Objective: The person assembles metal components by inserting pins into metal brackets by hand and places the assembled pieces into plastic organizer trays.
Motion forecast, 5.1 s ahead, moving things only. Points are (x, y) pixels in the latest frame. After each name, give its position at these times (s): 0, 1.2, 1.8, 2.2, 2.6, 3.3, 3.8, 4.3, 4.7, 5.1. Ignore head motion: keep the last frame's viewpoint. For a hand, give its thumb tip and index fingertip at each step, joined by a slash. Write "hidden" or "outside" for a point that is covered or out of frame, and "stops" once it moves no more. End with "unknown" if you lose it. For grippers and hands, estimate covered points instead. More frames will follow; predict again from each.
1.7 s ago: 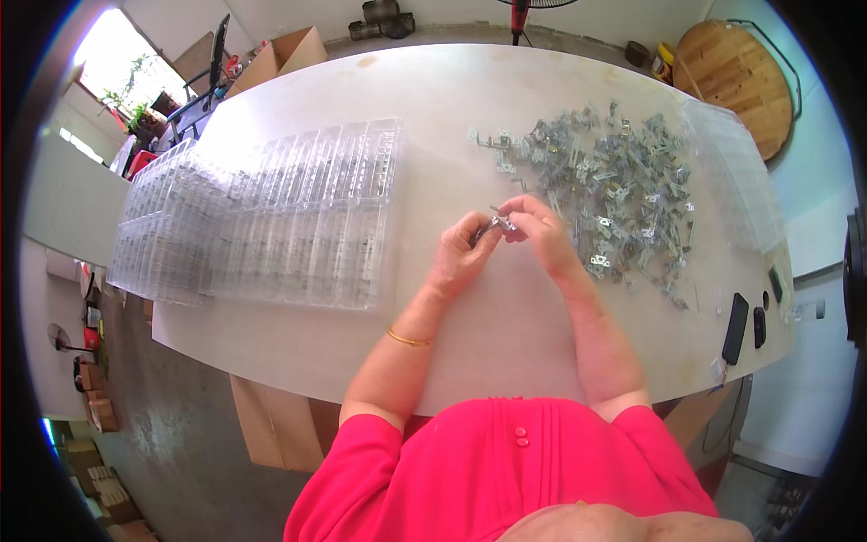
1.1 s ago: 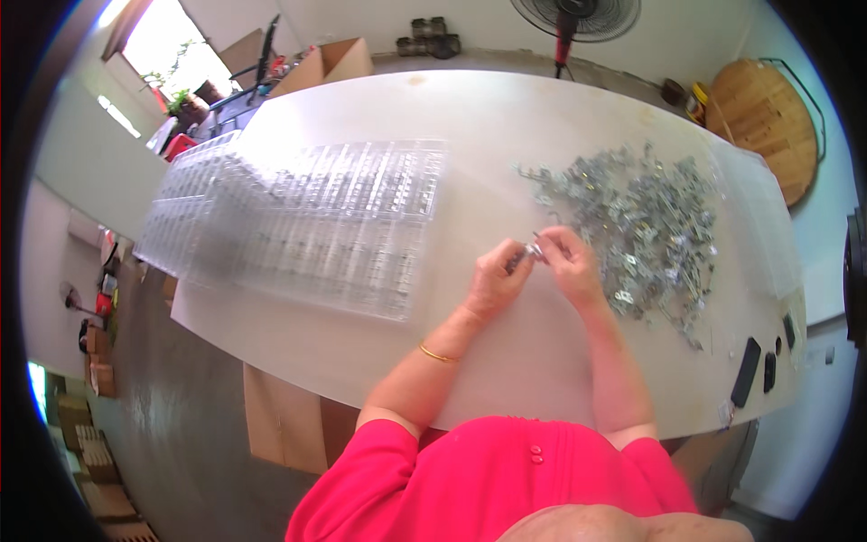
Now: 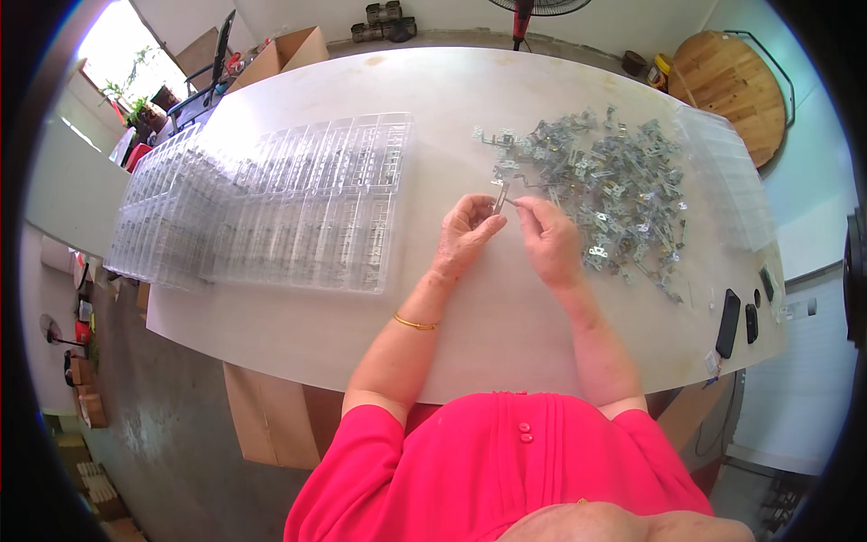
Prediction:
bent metal bracket: (500, 201) (477, 212) (483, 211) (280, 225) (224, 234) (236, 228) (228, 241) hidden hidden hidden
left hand: (501, 218)/(494, 203) (472, 225)/(464, 222) (478, 223)/(470, 218) (280, 221)/(274, 217) (223, 237)/(219, 240) (236, 231)/(232, 233) (225, 245)/(227, 243) (233, 247)/(234, 241) (260, 209)/(260, 211) (566, 231)/(552, 223)
right hand: (521, 209)/(521, 200) (512, 225)/(512, 225) (521, 219)/(518, 220) (522, 220)/(518, 221) (522, 221)/(518, 223) (523, 221)/(519, 223) (522, 220)/(518, 222) (524, 218)/(520, 219) (531, 213)/(526, 214) (512, 210)/(508, 207)

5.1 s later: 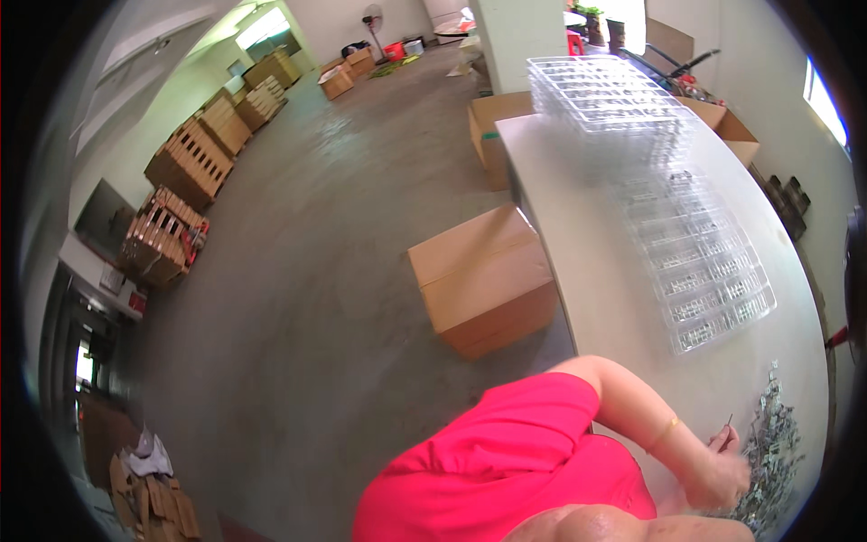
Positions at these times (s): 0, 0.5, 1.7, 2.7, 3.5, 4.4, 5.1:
thin metal pin: (730, 421) (707, 414) hidden (700, 405) (738, 425) (730, 405) (728, 413)
bent metal bracket: hidden hidden hidden (728, 380) (721, 384) (725, 392) (723, 397)
left hand: (719, 468)/(724, 454) (674, 527)/(683, 523) (744, 414)/(748, 414) (729, 379)/(727, 376) (721, 386)/(717, 379) (728, 386)/(720, 391) (726, 393)/(718, 394)
right hand: (725, 417)/(724, 413) (707, 421)/(708, 419) (694, 411)/(695, 409) (700, 415)/(698, 414) (735, 431)/(730, 430) (725, 415)/(724, 414) (724, 421)/(726, 419)

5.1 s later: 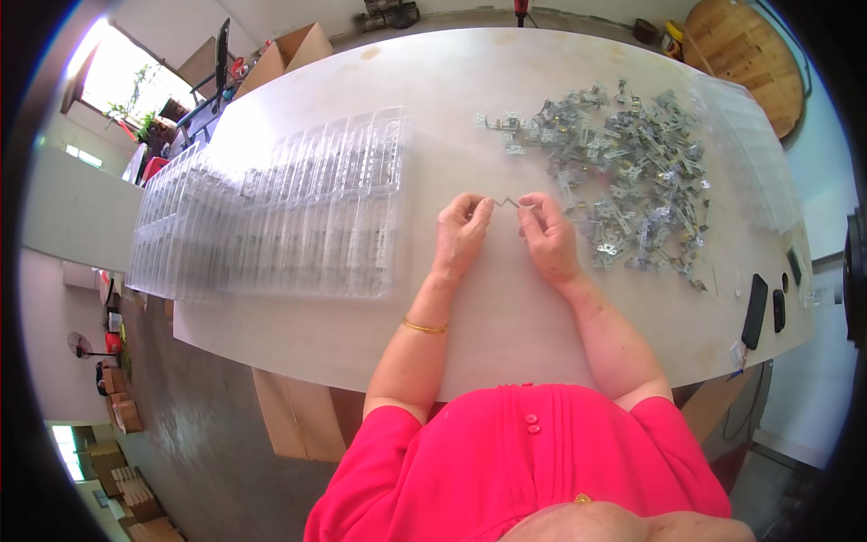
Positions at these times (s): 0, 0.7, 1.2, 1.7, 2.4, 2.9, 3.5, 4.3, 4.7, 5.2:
thin metal pin: (515, 203) (517, 205) (533, 193) (513, 202) (502, 203) (519, 201) (515, 208) (511, 207) (507, 203) (503, 207)
bent metal bracket: (493, 203) (508, 213) (503, 205) (494, 203) (506, 216) (514, 227) (494, 221) (473, 185) (480, 198) (490, 201)
left hand: (489, 200)/(489, 207) (508, 211)/(505, 213) (495, 203)/(501, 211) (483, 198)/(490, 204) (499, 214)/(499, 215) (515, 227)/(512, 231) (490, 200)/(499, 213) (475, 196)/(489, 195) (482, 199)/(490, 205) (484, 202)/(484, 199)
right hand: (521, 212)/(521, 207) (523, 211)/(521, 211) (536, 201)/(535, 202) (518, 210)/(519, 212) (521, 216)/(509, 209) (523, 208)/(518, 213) (522, 215)/(519, 214) (521, 204)/(516, 201) (511, 214)/(508, 214) (508, 214)/(506, 217)

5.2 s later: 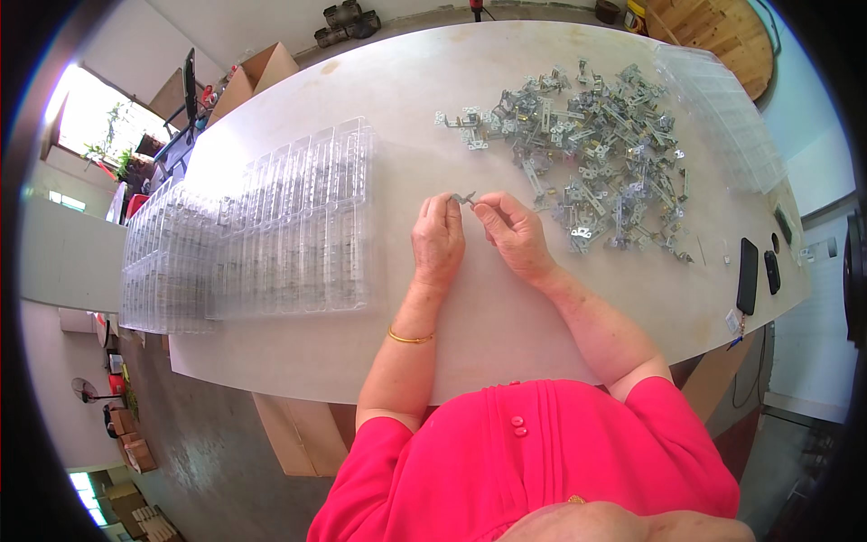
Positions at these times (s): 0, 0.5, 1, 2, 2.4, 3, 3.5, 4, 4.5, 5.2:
thin metal pin: (471, 203) (477, 195) (495, 187) (478, 197) (479, 194) (496, 180) (495, 181) (504, 171) (481, 191) (480, 202)
bent metal bracket: (459, 199) (470, 203) (486, 212) (461, 198) (467, 202) (491, 212) (482, 205) (486, 198) (468, 190) (481, 191)
left hand: (453, 201)/(453, 198) (462, 207)/(461, 203) (480, 215)/(478, 212) (453, 200)/(456, 204) (461, 203)/(460, 204) (487, 214)/(483, 211) (475, 209)/(471, 202) (472, 215)/(472, 206) (465, 204)/(459, 193) (474, 211)/(476, 201)
right hand: (477, 209)/(476, 213) (482, 209)/(483, 201) (497, 196)/(498, 193) (482, 205)/(484, 209) (489, 201)/(485, 201) (500, 186)/(496, 185) (502, 187)/(495, 190) (511, 177)/(503, 179) (491, 199)/(494, 194) (490, 207)/(490, 204)

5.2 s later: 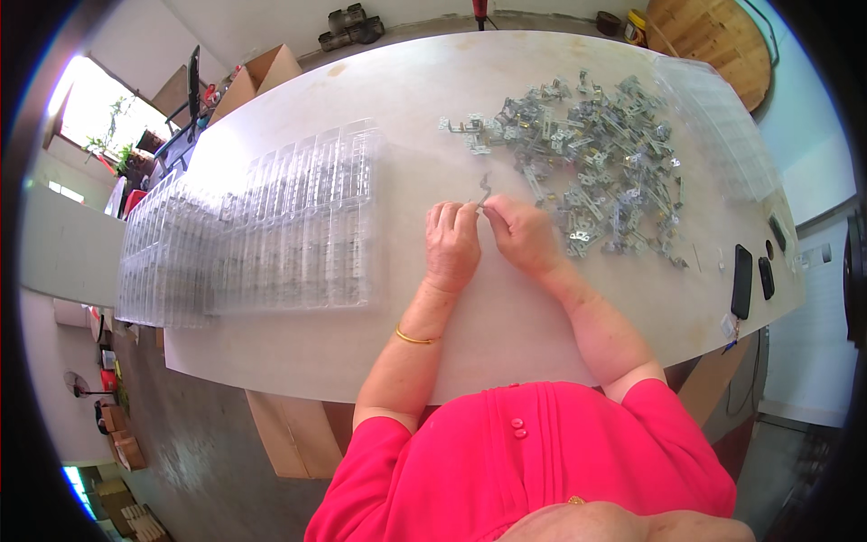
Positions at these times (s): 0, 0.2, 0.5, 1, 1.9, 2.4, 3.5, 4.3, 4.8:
thin metal pin: (481, 206) (481, 205) (484, 202) (493, 196) (499, 187) (508, 189) (492, 197) (466, 219) (463, 223)
bent metal bracket: (482, 195) (481, 194) (463, 197) (469, 198) (201, 237) (224, 205) hidden hidden hidden
left hand: (475, 214)/(477, 205) (471, 212)/(472, 204) (458, 213)/(456, 206) (463, 211)/(457, 204) (202, 241)/(200, 240) (222, 212)/(222, 214) (233, 182)/(228, 182) (471, 155)/(474, 147) (472, 144)/(472, 136)
right hand: (491, 210)/(491, 208) (492, 209)/(494, 208) (496, 208)/(498, 208) (503, 200)/(503, 199) (507, 196)/(508, 200) (514, 198)/(513, 202) (504, 204)/(504, 203) (479, 223)/(481, 224) (477, 226)/(479, 226)

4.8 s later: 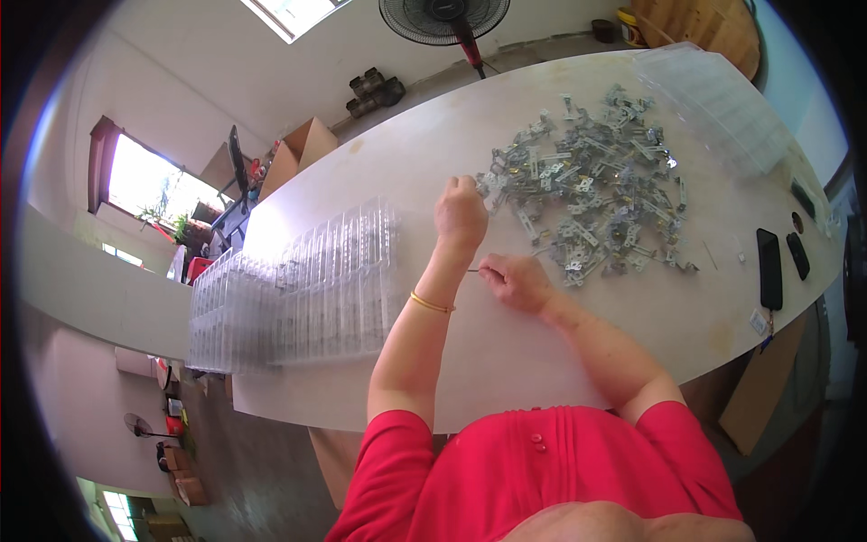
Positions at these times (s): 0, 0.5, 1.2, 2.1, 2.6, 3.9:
thin metal pin: (473, 271) (471, 299) (501, 252) (469, 243) (467, 258) (470, 252)
bent metal bracket: (475, 187) (469, 242) (493, 272) (451, 263) (461, 268) (454, 276)
metal bracket with yellowish spot: (488, 184) (463, 225) stops
left hand: (472, 198)/(471, 191) (449, 249)/(452, 246) (494, 278)/(480, 273) (440, 261)/(455, 260) stops
right hand: (486, 271)/(488, 271) (481, 300)/(480, 298) (504, 251)/(503, 255) (479, 248)/(476, 247) (477, 264)/(475, 262) (478, 258)/(480, 255)

